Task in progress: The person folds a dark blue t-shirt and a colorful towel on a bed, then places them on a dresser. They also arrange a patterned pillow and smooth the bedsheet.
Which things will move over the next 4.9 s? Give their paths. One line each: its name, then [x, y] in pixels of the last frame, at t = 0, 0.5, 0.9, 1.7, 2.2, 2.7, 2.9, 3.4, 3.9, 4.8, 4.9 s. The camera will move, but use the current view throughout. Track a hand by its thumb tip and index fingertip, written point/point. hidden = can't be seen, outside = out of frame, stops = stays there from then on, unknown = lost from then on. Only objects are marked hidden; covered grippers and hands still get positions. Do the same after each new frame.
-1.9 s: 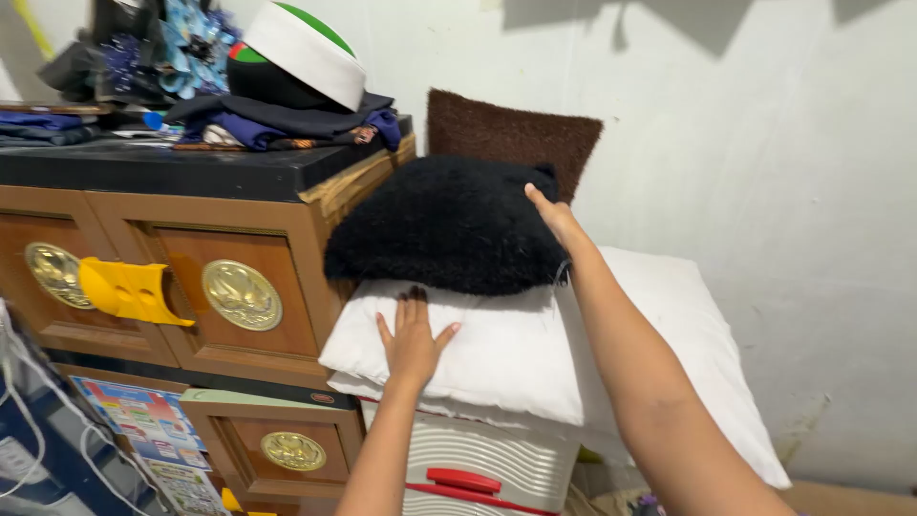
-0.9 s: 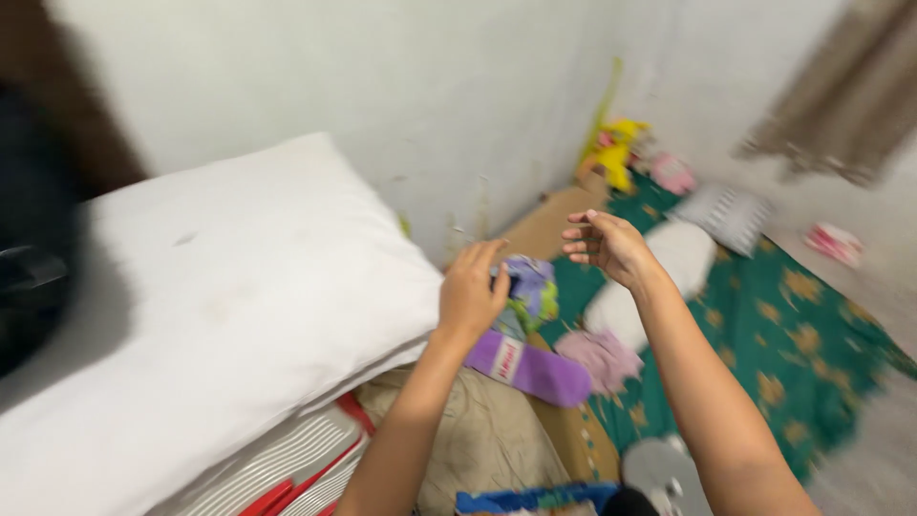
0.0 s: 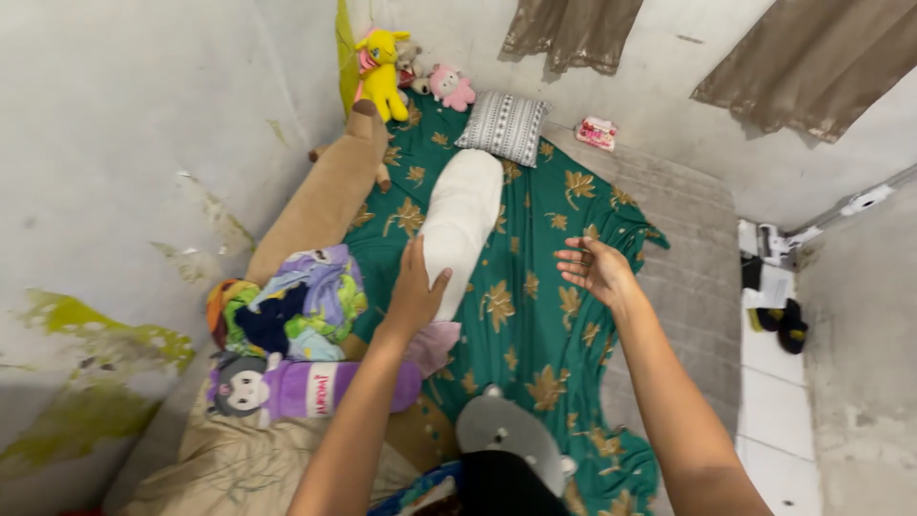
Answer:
black and white patterned pillow: [503, 128] [503, 128] [503, 128] [503, 128] [503, 128] [475, 138] [477, 139] [490, 133] [480, 114] [482, 22] [484, 24]
left hand: [448, 271]/[418, 236] [494, 152]/[467, 136] [503, 96]/[483, 89] [487, 92]/[470, 98] [482, 105]/[469, 119] [479, 112]/[468, 126] [481, 118]/[471, 132] [478, 113]/[469, 128] [490, 115]/[484, 133] [494, 20]/[486, 31] [501, 28]/[492, 35]
right hand: [587, 238]/[569, 243] [627, 146]/[608, 155] [596, 99]/[581, 107] [546, 89]/[539, 95] [496, 107]/[495, 112] [488, 122]/[486, 119] [488, 128]/[488, 127] [485, 109]/[489, 113] [479, 96]/[477, 96] outside [512, 22]/[503, 20]

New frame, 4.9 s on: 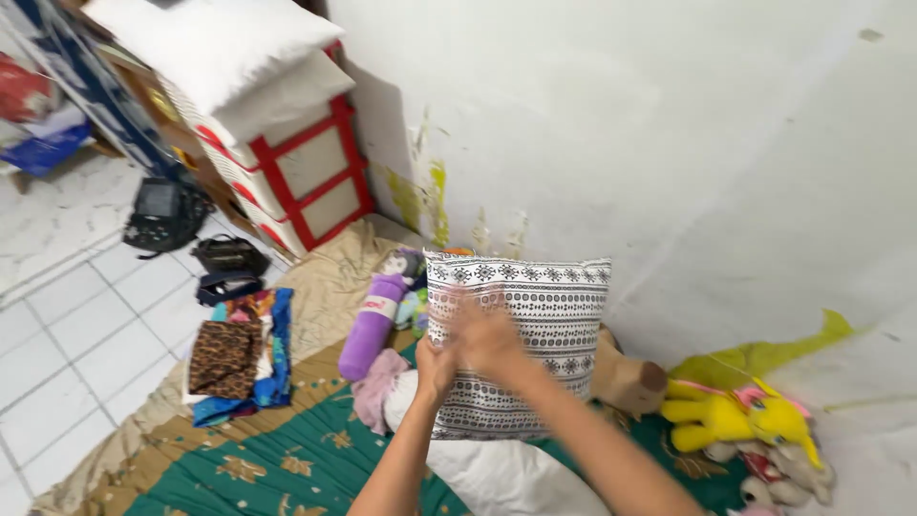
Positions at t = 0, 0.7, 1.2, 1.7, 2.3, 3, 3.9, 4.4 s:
black and white patterned pillow: [516, 341] [383, 261] [373, 230] [380, 252] [351, 249] [399, 178] [321, 91] outside
left hand: [459, 333]/[456, 323] [305, 256]/[314, 257] [294, 234]/[308, 240] [319, 243]/[338, 262] [313, 262]/[314, 258] [367, 203]/[360, 197] [270, 100]/[270, 96] outside
right hand: [458, 345]/[455, 327] [470, 232]/[486, 212] [483, 213]/[484, 220] [398, 260]/[388, 246] [409, 206]/[415, 192] [373, 178]/[359, 155] [413, 66]/[385, 80] outside

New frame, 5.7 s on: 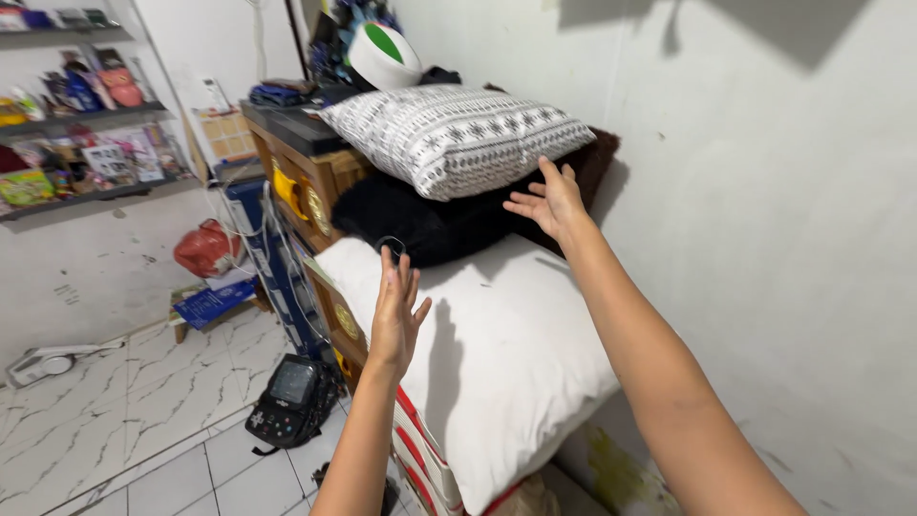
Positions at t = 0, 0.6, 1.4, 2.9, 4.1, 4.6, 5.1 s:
black and white patterned pillow: [458, 136] [475, 147] [471, 135] hidden hidden hidden hidden
left hand: [390, 271]/[385, 251] [339, 287]/[328, 265] [342, 302]/[336, 281] outside outside outside outside
right hand: [543, 159]/[568, 166] [493, 153]/[498, 154] [495, 165]/[536, 165] outside outside outside outside

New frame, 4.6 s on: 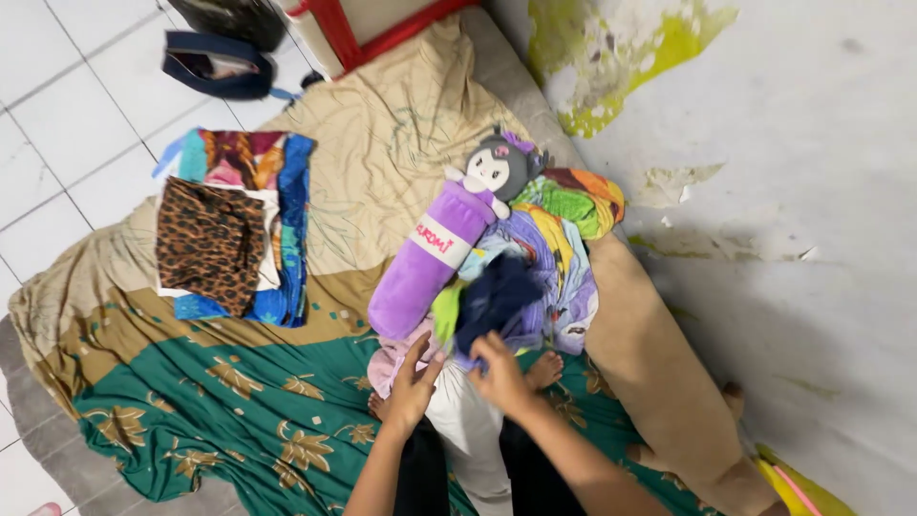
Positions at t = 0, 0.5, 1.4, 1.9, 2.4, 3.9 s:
dark blue t-shirt: [497, 301] [119, 417] outside outside outside outside
left hand: [440, 358]/[426, 335] [245, 367]/[250, 352] outside outside outside outside
right hand: [479, 367]/[477, 355] [291, 427]/[275, 373] outside outside outside unknown

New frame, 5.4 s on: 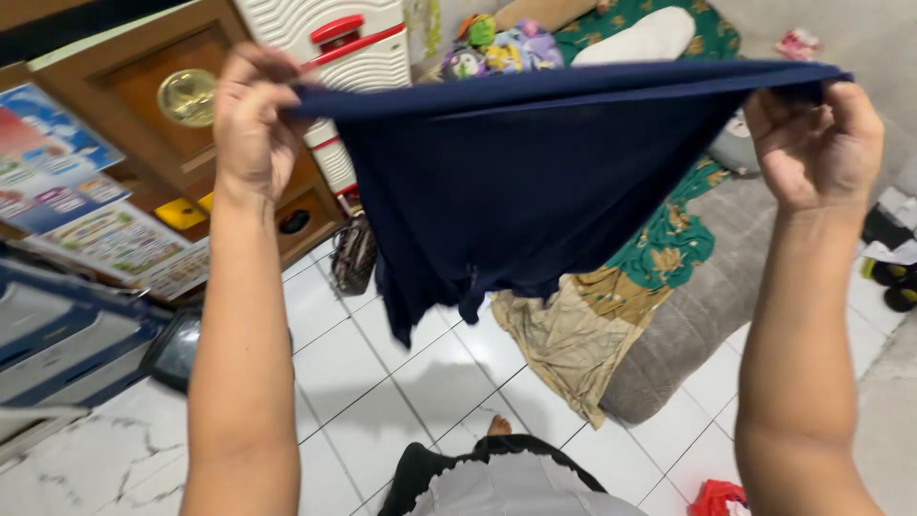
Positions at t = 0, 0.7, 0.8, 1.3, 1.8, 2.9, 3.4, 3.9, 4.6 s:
dark blue t-shirt: [530, 186] [542, 256] [538, 245] [565, 218] [556, 170] [541, 232] [557, 260] [562, 218] [582, 113]
left hand: [288, 95]/[280, 62] [479, 224]/[475, 200] [456, 210]/[450, 214] [379, 169]/[389, 154] [402, 138]/[359, 109] [427, 215]/[439, 210] [437, 217]/[427, 196] [446, 168]/[439, 146] [477, 98]/[478, 97]
right hand: [838, 98]/[821, 91] [607, 247]/[605, 232] [635, 217]/[633, 212] [788, 181]/[777, 182] [767, 170]/[791, 129] [695, 242]/[690, 248] [689, 253]/[689, 238] [704, 201]/[708, 181] [705, 112]/[707, 115]

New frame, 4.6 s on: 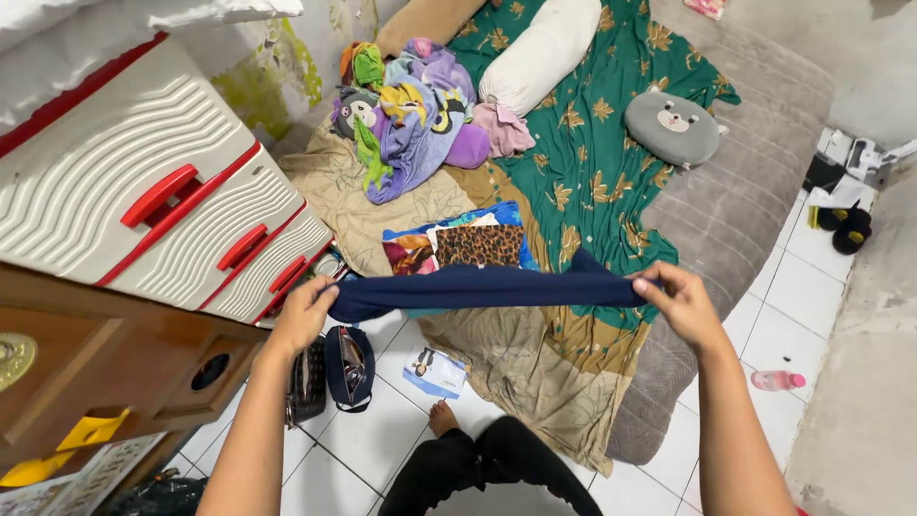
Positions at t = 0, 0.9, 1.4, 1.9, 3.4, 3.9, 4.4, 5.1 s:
dark blue t-shirt: [484, 291] [516, 191] [535, 123] [493, 177] outside stops
purple and green giraffe-print towel: [413, 122] [413, 122] [413, 122] [413, 122] [471, 74] [565, 68] outside [493, 130]
left hand: [336, 290]/[340, 284] [496, 247]/[504, 239] [486, 169]/[499, 161] [428, 182]/[427, 168] [476, 21]/[487, 22] outside outside [579, 69]/[582, 46]
right hand: [634, 282]/[638, 284] [536, 240]/[525, 200] [558, 205]/[561, 183] [478, 213]/[491, 193] [526, 2]/outside outside outside [569, 83]/[569, 81]

